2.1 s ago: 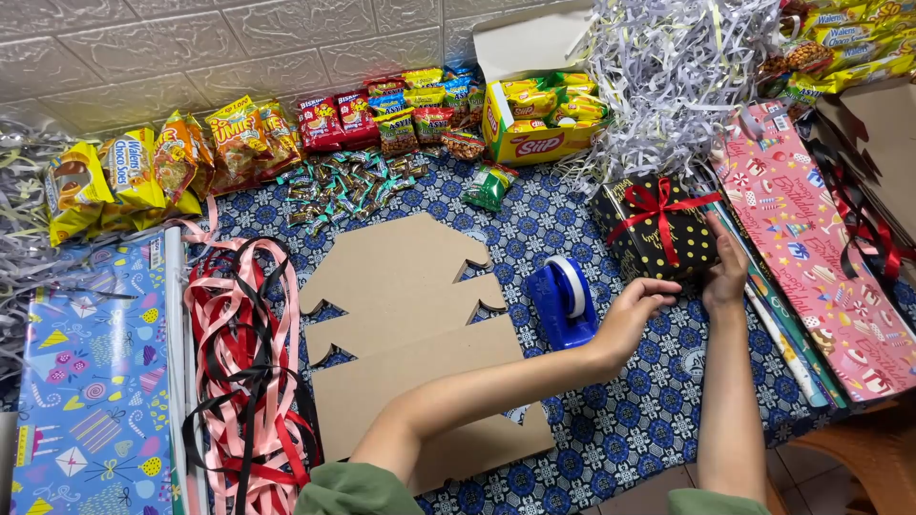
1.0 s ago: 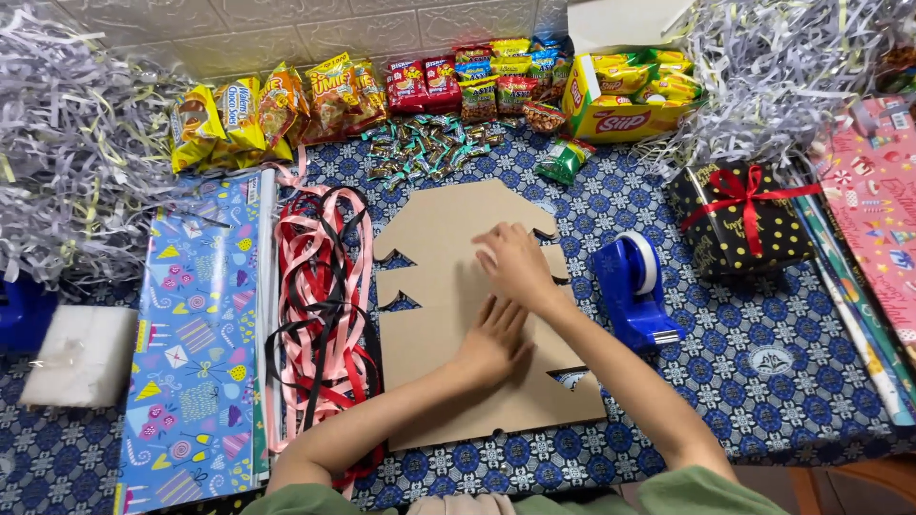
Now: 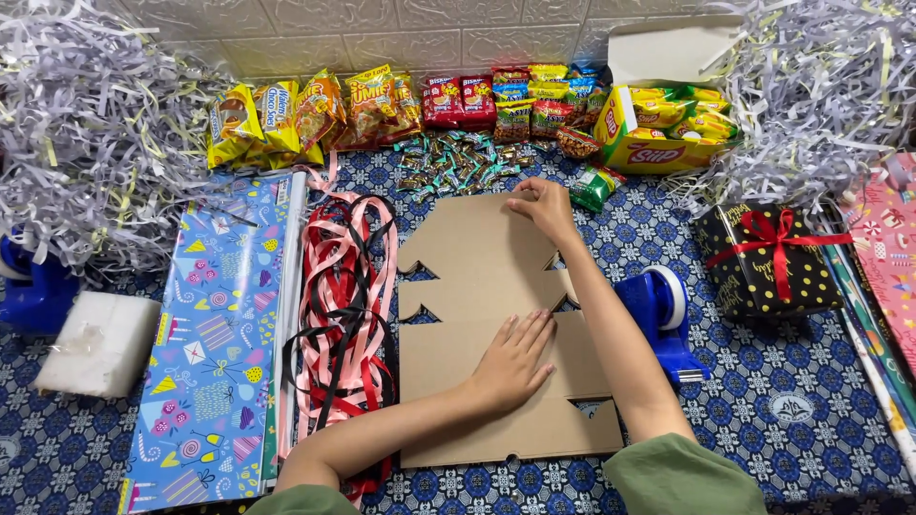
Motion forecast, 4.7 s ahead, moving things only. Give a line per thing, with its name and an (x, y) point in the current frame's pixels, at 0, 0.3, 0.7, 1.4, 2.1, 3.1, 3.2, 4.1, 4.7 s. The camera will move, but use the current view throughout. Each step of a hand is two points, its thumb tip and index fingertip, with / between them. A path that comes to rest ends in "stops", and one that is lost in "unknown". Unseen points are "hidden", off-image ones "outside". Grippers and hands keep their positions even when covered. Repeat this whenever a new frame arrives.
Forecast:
flat brown cardboard box blank with red printed side: (494, 323) (493, 304) (488, 299) (482, 307) (488, 233) stops
left hand: (553, 368)/(553, 324) (550, 352)/(548, 310) (522, 343)/(538, 333) (412, 381)/(385, 368) (402, 305)/(394, 288) (417, 278)/(411, 266) (420, 280)/(406, 261) (478, 338)/(482, 307) (476, 311)/(480, 308)
right hand: (507, 207)/(512, 195) (514, 183)/(520, 169) (516, 176)/(522, 165) (522, 174)/(524, 167) (562, 147)/(580, 126) (494, 345)/(492, 297) (497, 348)/(497, 301) (520, 328)/(499, 305) (512, 311)/(503, 304)

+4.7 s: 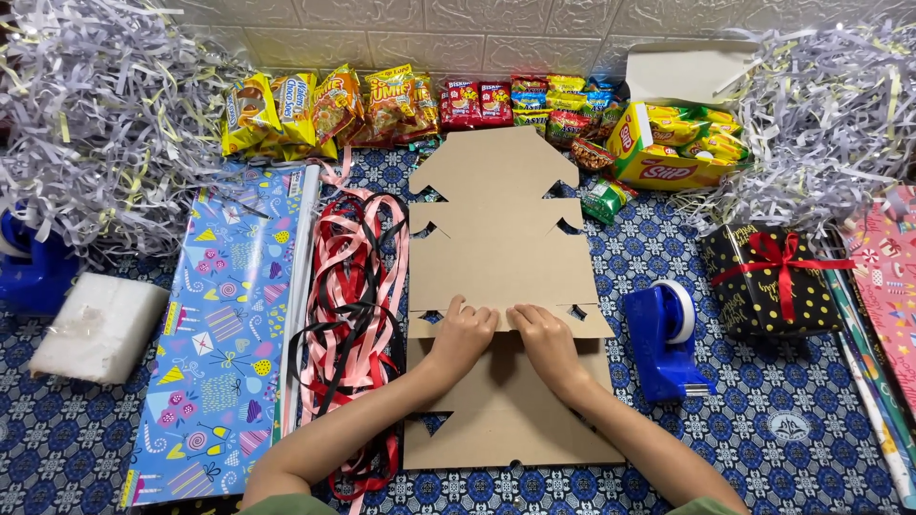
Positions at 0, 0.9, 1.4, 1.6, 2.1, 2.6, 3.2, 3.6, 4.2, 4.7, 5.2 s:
left hand: (485, 318)/(490, 316) (495, 304)/(495, 282) (494, 302)/(495, 297) (489, 312)/(491, 304) (489, 325)/(495, 302) (494, 332)/(492, 310) (486, 333)/(488, 308) (476, 331)/(483, 311) (481, 334)/(482, 311) (465, 329)/(480, 312) (459, 326)/(472, 311)
right hand: (522, 321)/(513, 312) (517, 306)/(514, 297) (510, 299)/(514, 272) (507, 299)/(516, 266) (522, 313)/(514, 298) (522, 332)/(499, 312) (527, 335)/(509, 314) (528, 335)/(514, 314) (528, 334)/(518, 310) stops

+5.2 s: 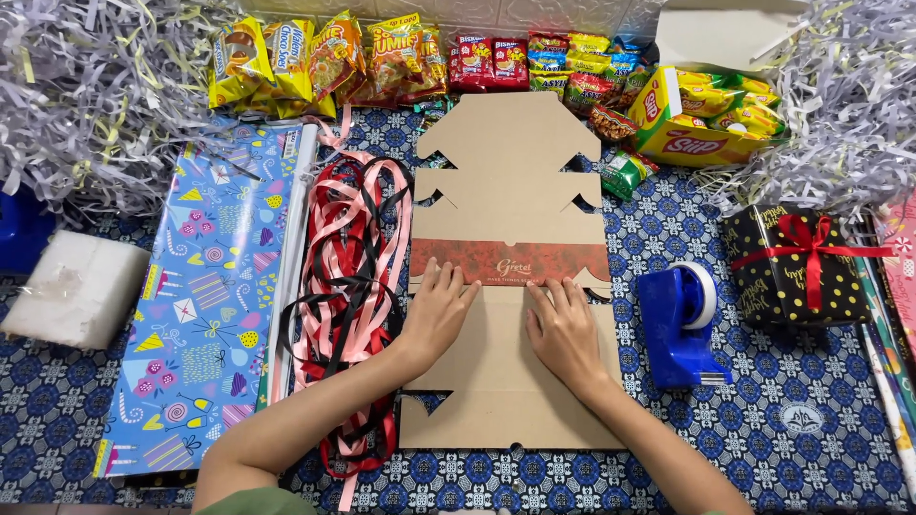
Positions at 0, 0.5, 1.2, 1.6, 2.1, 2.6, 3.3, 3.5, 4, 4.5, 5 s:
left hand: (460, 301)/(475, 286) (451, 301)/(469, 284) (458, 292)/(461, 288) (469, 303)/(464, 289) (488, 311)/(502, 280) (485, 318)/(490, 284) (436, 309)/(454, 286) (435, 312)/(451, 286) (460, 292)/(456, 278) (494, 306)/(499, 284) (480, 273)/(481, 222)
right hand: (531, 311)/(529, 286) (533, 310)/(541, 288) (535, 307)/(551, 288) (536, 305)/(551, 289) (537, 303)/(541, 285) (539, 306)/(532, 292) (556, 298)/(547, 291) (553, 302)/(547, 292) (555, 295)/(561, 273) (546, 305)/(513, 291) (519, 291)/(520, 232)

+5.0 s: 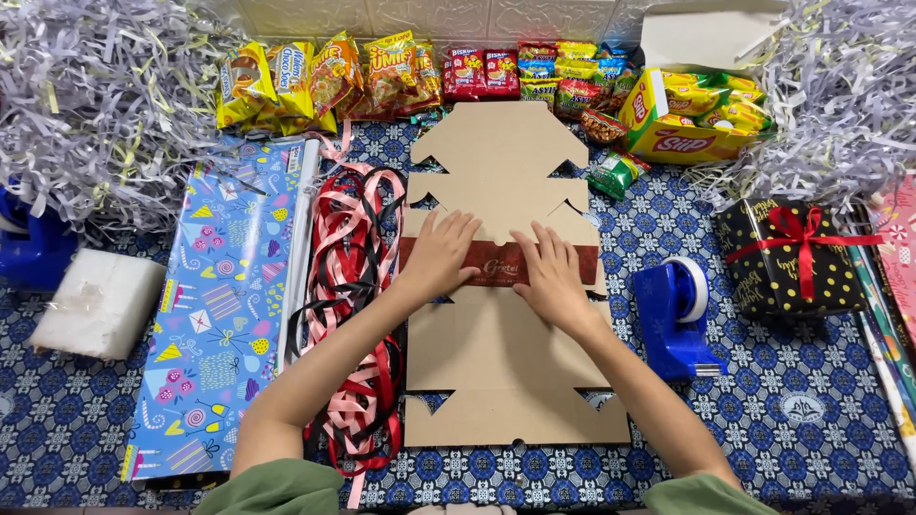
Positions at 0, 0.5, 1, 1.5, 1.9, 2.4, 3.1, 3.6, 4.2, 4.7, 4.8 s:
left hand: (478, 274)/(477, 225) (486, 317)/(501, 295) (529, 348)/(526, 317) (536, 361)/(550, 325) (536, 368)/(552, 325) (536, 368)/(551, 329) (520, 330)/(531, 315) (532, 353)/(552, 313) (535, 361)/(554, 329) stops
right hand: (516, 290)/(514, 233) (547, 314)/(535, 304) (589, 349)/(590, 346) (611, 355)/(622, 322) (569, 341)/(580, 309) (561, 347)/(571, 312) (546, 350)/(543, 315) (544, 355)/(549, 329) (555, 346)/(566, 333) (559, 301)/(567, 303) (556, 296)/(566, 299)

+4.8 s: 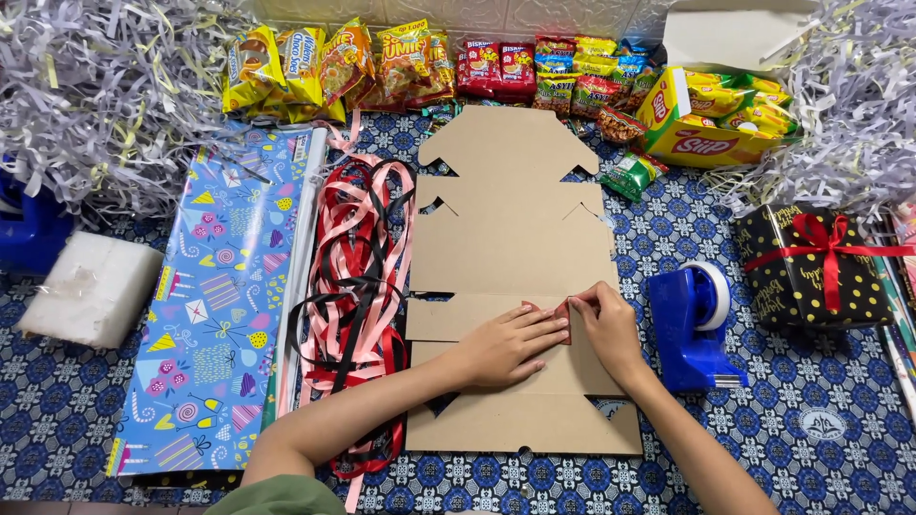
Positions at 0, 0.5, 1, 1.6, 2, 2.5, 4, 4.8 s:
left hand: (543, 364)/(566, 336) (542, 363)/(563, 334) (542, 366)/(554, 332) (542, 366)/(554, 334) (542, 365)/(552, 333) (542, 369)/(559, 320) (525, 338)/(532, 329) (422, 333)/(410, 295)
right hand: (568, 299)/(579, 303) (564, 297)/(576, 305) (564, 314)/(577, 320) (565, 331)/(577, 340) (565, 340)/(574, 345) (548, 347)/(556, 301) (556, 330)/(547, 318) (557, 331)/(546, 315)

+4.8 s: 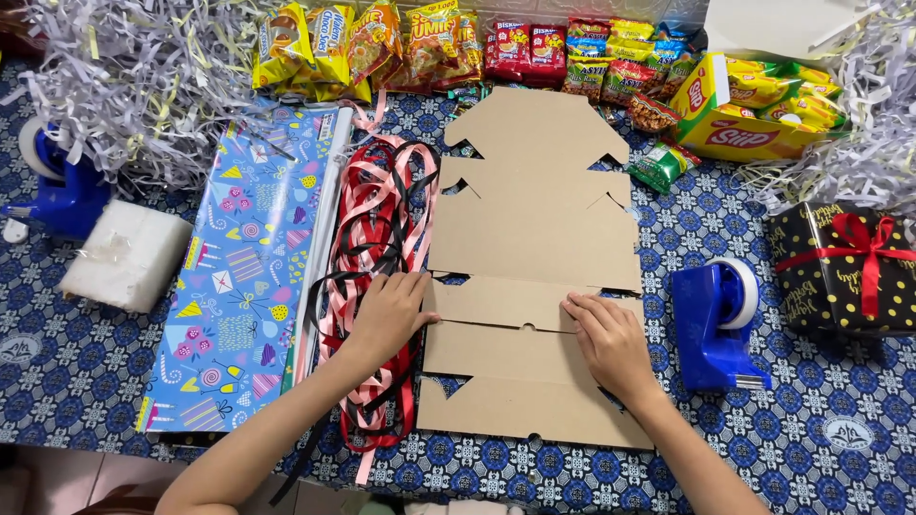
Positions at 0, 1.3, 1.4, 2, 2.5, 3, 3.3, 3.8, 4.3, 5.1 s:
left hand: (439, 316)/(429, 277) (486, 339)/(480, 300) (487, 345)/(492, 302) (483, 341)/(506, 310) (486, 343)/(505, 312) (485, 349)/(488, 312) (487, 347)/(485, 317) (485, 349)/(486, 316) (485, 360)/(486, 317) (486, 361)/(486, 321)
right hand: (575, 321)/(565, 305) (519, 331)/(497, 301) (518, 334)/(504, 314) (539, 317)/(531, 290) (526, 325)/(503, 310) (522, 324)/(502, 309) (526, 328)/(500, 306) (532, 332)/(499, 304) (516, 325)/(489, 300) (500, 318)/(487, 287)

